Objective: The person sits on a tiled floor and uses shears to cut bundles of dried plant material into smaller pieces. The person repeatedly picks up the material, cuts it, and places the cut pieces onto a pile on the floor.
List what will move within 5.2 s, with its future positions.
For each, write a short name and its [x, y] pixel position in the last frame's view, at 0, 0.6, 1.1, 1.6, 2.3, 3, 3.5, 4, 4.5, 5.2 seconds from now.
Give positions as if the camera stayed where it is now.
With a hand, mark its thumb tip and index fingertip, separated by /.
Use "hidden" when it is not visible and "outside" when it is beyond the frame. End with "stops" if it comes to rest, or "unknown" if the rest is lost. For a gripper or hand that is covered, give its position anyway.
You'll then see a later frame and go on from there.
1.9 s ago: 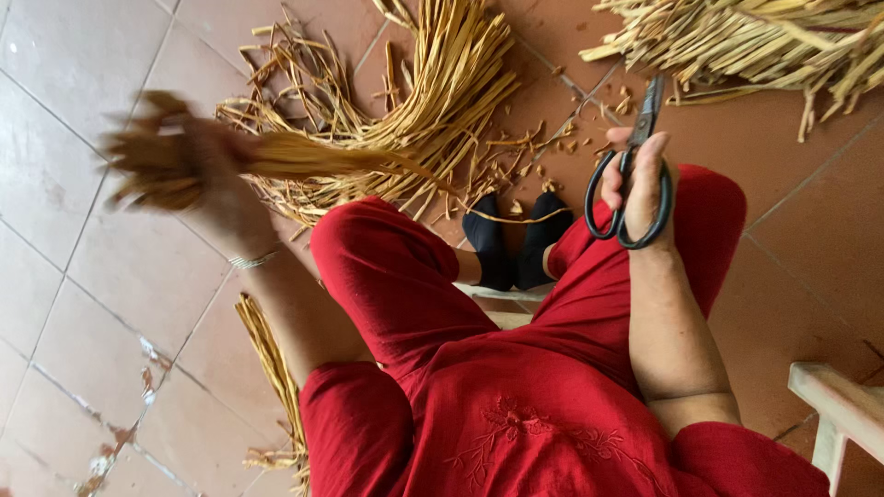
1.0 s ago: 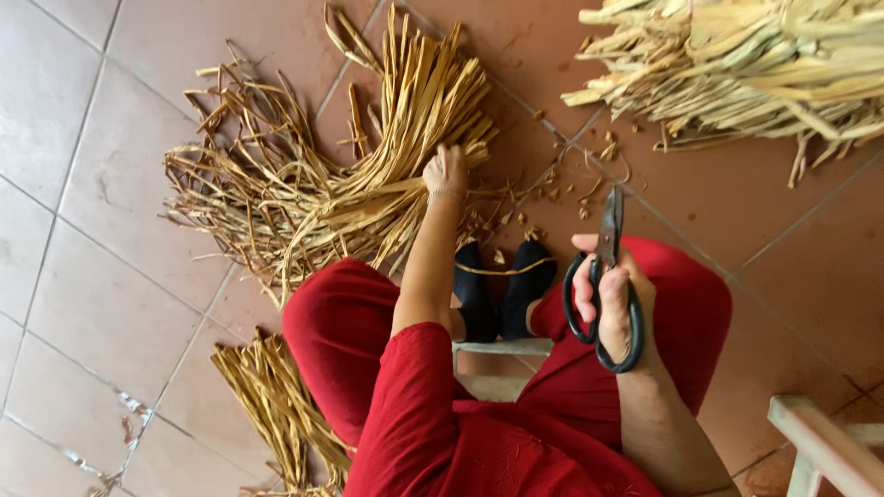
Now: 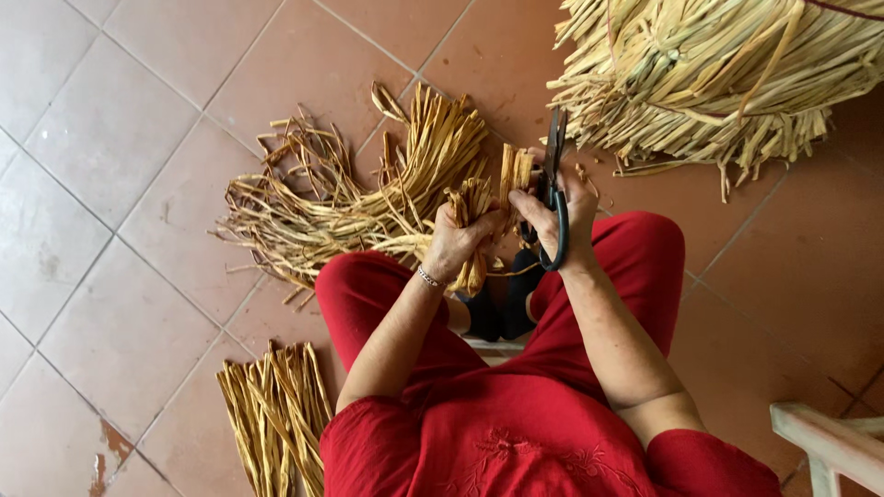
black-handled metal shears: [551, 193] [531, 204] [514, 245] [512, 244] [513, 248] [528, 229] [537, 198] [549, 208] [539, 200] [391, 202]
thick bundle of dried golden stalks: [481, 210] [470, 219] [452, 215] [455, 217] [459, 217] [462, 217] [423, 161] hidden hidden [443, 77]
left hand: [498, 216]/[500, 209] [487, 204]/[490, 205] [471, 197]/[470, 192] [473, 201]/[471, 195] [477, 204]/[478, 198] [486, 202]/[483, 196] [448, 141]/[445, 113] unknown
right hand: [517, 195]/[533, 157] [499, 211]/[510, 174] [487, 250]/[494, 202] [492, 252]/[496, 207] [494, 252]/[494, 206] [504, 224]/[510, 214] [503, 192]/[519, 161] [522, 201]/[529, 180] [510, 196]/[516, 170] [377, 176]/[360, 182]

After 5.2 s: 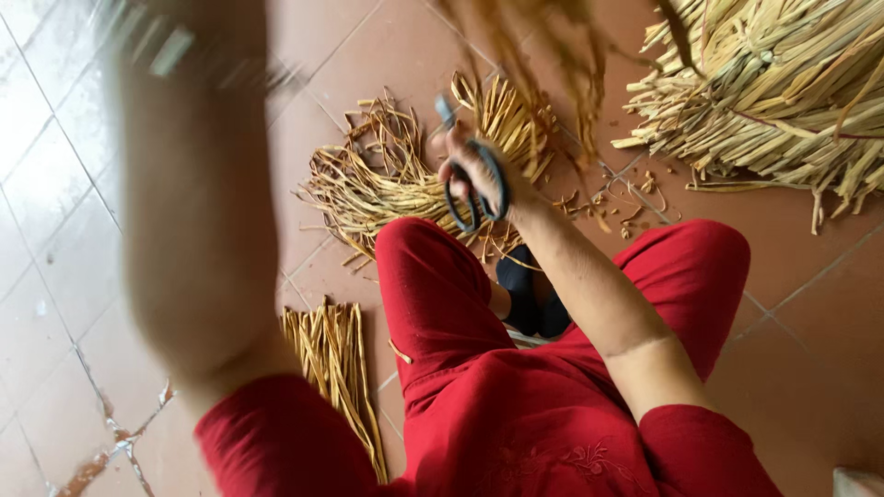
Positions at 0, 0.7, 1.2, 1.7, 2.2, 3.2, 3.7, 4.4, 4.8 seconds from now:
black-handled metal shears: [468, 171] [511, 223] [491, 226] [495, 229] [500, 228] [517, 255] [513, 260] [508, 260] [513, 250]
thick bundle of dried golden stalks: [546, 48] [426, 273] [437, 279] [453, 273] [472, 250] [414, 224] [421, 227] [371, 220] [381, 224]
left hand: [64, 67]/[81, 68] [245, 380]/[257, 376] [296, 366]/[310, 350] [330, 377]/[367, 365] [468, 317]/[442, 224] [433, 236]/[436, 237] [438, 243]/[439, 236] [372, 252]/[382, 236] [378, 271]/[383, 249]
right hand: [461, 141]/[440, 148] [505, 208]/[507, 207] [493, 228]/[496, 225] [493, 232]/[496, 229] [500, 227]/[501, 225] [493, 258]/[489, 226] [489, 261]/[491, 237] [522, 224]/[476, 240] [534, 214]/[476, 230]

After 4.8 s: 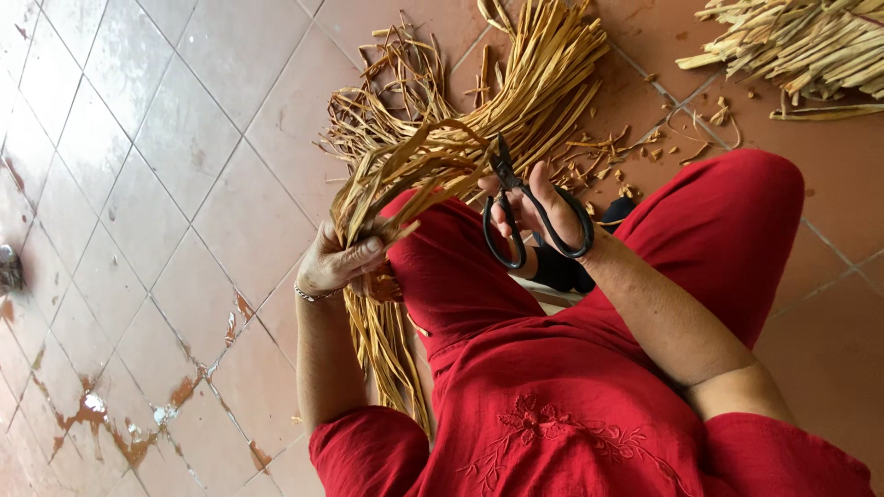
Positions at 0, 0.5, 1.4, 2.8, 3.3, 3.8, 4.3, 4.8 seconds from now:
black-handled metal shears: [525, 207] [552, 190] [548, 129] [562, 126] [621, 133] [581, 115] [593, 121] [578, 110]
thick bundle of dried golden stalks: [370, 193] [362, 195] [349, 134] [384, 122] [372, 123] [392, 120] [399, 122] [408, 117]
left hand: [374, 247]/[376, 222] [358, 239]/[369, 211] [374, 138]/[390, 150] [421, 102]/[428, 133] [414, 93]/[422, 125] [439, 94]/[450, 128] [449, 98]/[455, 129] [460, 99]/[462, 131]
right hand: [548, 164]/[482, 184] [560, 166]/[521, 173] [517, 155]/[532, 72] [534, 157]/[541, 79] [575, 152]/[581, 87] [540, 155]/[567, 58] [555, 158]/[589, 70] [532, 133]/[581, 41]

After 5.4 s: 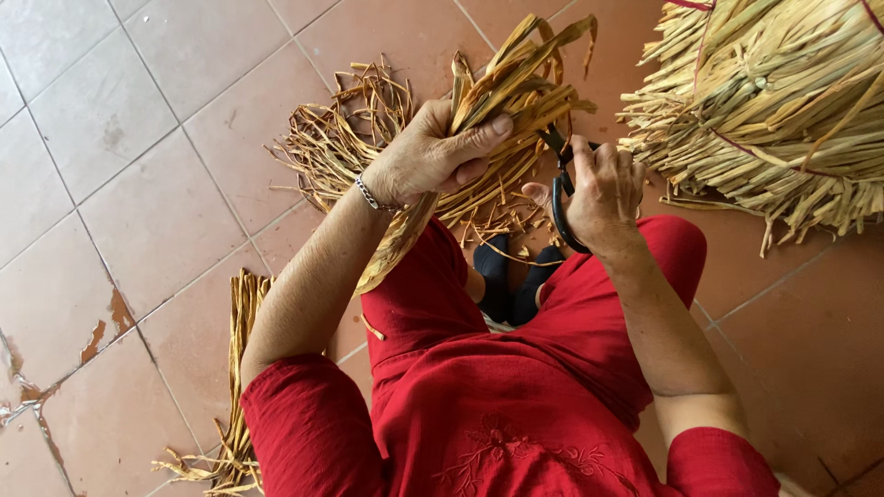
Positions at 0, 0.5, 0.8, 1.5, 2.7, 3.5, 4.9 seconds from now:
black-handled metal shears: [565, 182] [556, 173] [547, 181] [577, 191] [564, 223] [575, 237] [545, 199]
thick bundle of dried golden stalks: [459, 130] [464, 133] [465, 126] [460, 122] [455, 120] [436, 111] [450, 118]
left hand: [505, 123]/[493, 152] [507, 129]/[502, 153] [506, 124]/[504, 149] [503, 108]/[495, 138] [497, 108]/[488, 135] [474, 83]/[484, 105] [489, 102]/[502, 115]
right hand: [525, 194]/[579, 140] [515, 178]/[568, 131] [516, 175]/[549, 151] [539, 212]/[575, 154] [532, 213]/[541, 192] [573, 219]/[545, 212] [521, 201]/[547, 157]

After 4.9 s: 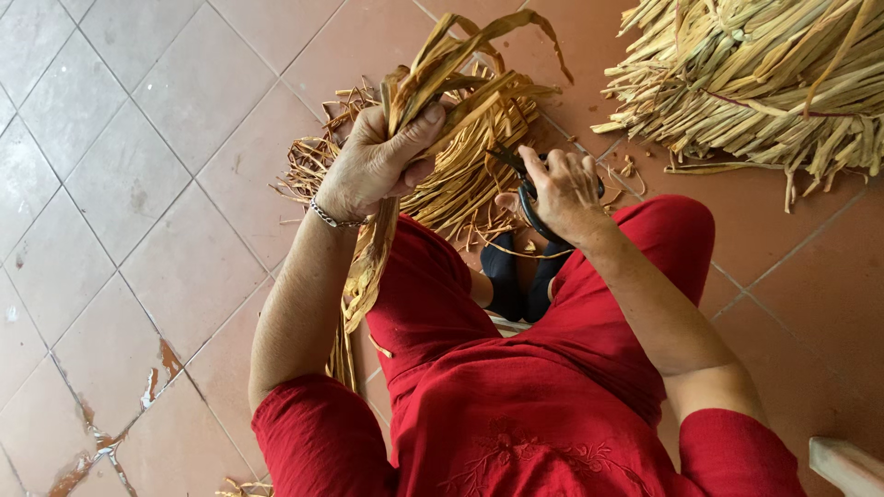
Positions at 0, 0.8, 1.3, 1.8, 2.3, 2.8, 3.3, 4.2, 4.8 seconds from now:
black-handled metal shears: [532, 189] [553, 174] [539, 179] [511, 184] [485, 172] [520, 208] [572, 216] [566, 233] [577, 208]
thick bundle of dried golden stalks: [401, 135] [388, 137] [398, 144] [408, 141] [416, 142] [318, 157] [285, 288] [324, 382] [336, 366]
left hand: [434, 113]/[453, 122] [423, 112]/[439, 129] [435, 125]/[453, 132] [447, 114]/[451, 148] [454, 116]/[464, 147] [376, 139]/[375, 123] [103, 370]/[120, 364] [246, 448]/[272, 435] [372, 340]/[333, 327]
right hand: [508, 195]/[526, 147] [521, 183]/[552, 132] [511, 175]/[546, 167] [481, 196]/[503, 147] [467, 153]/[482, 145] [495, 212]/[529, 213] [543, 206]/[548, 210] [522, 185]/[533, 204] [539, 174]/[546, 189]

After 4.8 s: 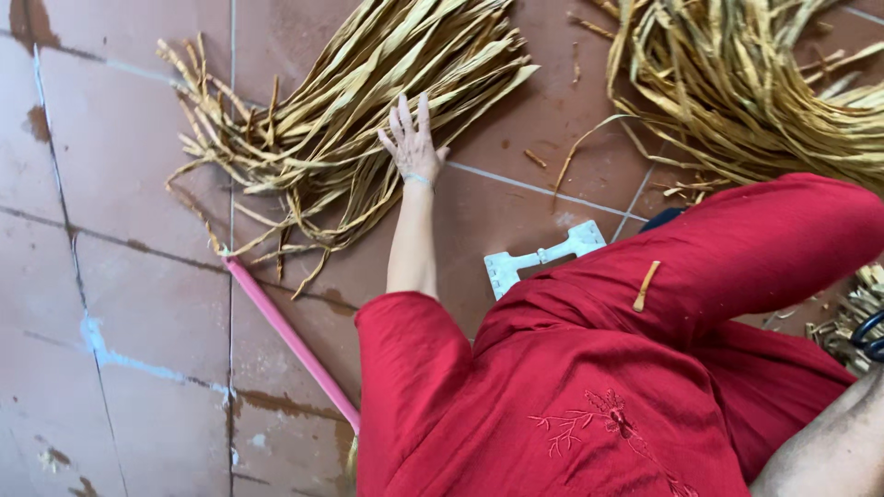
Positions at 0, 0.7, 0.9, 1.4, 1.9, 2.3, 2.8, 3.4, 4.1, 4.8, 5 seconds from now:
black-handled metal shears: [870, 335] [848, 312] [839, 310] [866, 333] [882, 260] [883, 228] outside outside outside outside outside
thick bundle of dried golden stalks: [387, 141] [398, 156] [402, 155] [398, 170] [398, 170] [398, 170] [398, 170] hidden hidden hidden hidden
small bundle of dried golden stalks: hidden hidden hidden hidden hidden [745, 67] outside outside outside outside outside
left hand: [444, 148]/[424, 93] [448, 174]/[447, 122] [474, 148]/[465, 125] [592, 235]/[585, 234] [662, 85]/[659, 80] [721, 104]/[726, 70] [849, 67]/[862, 48] outside outside outside outside
right hand: outside/[857, 278] outside/[873, 259] outside/[870, 261] outside [876, 232]/outside [866, 208]/outside outside outside outside outside outside

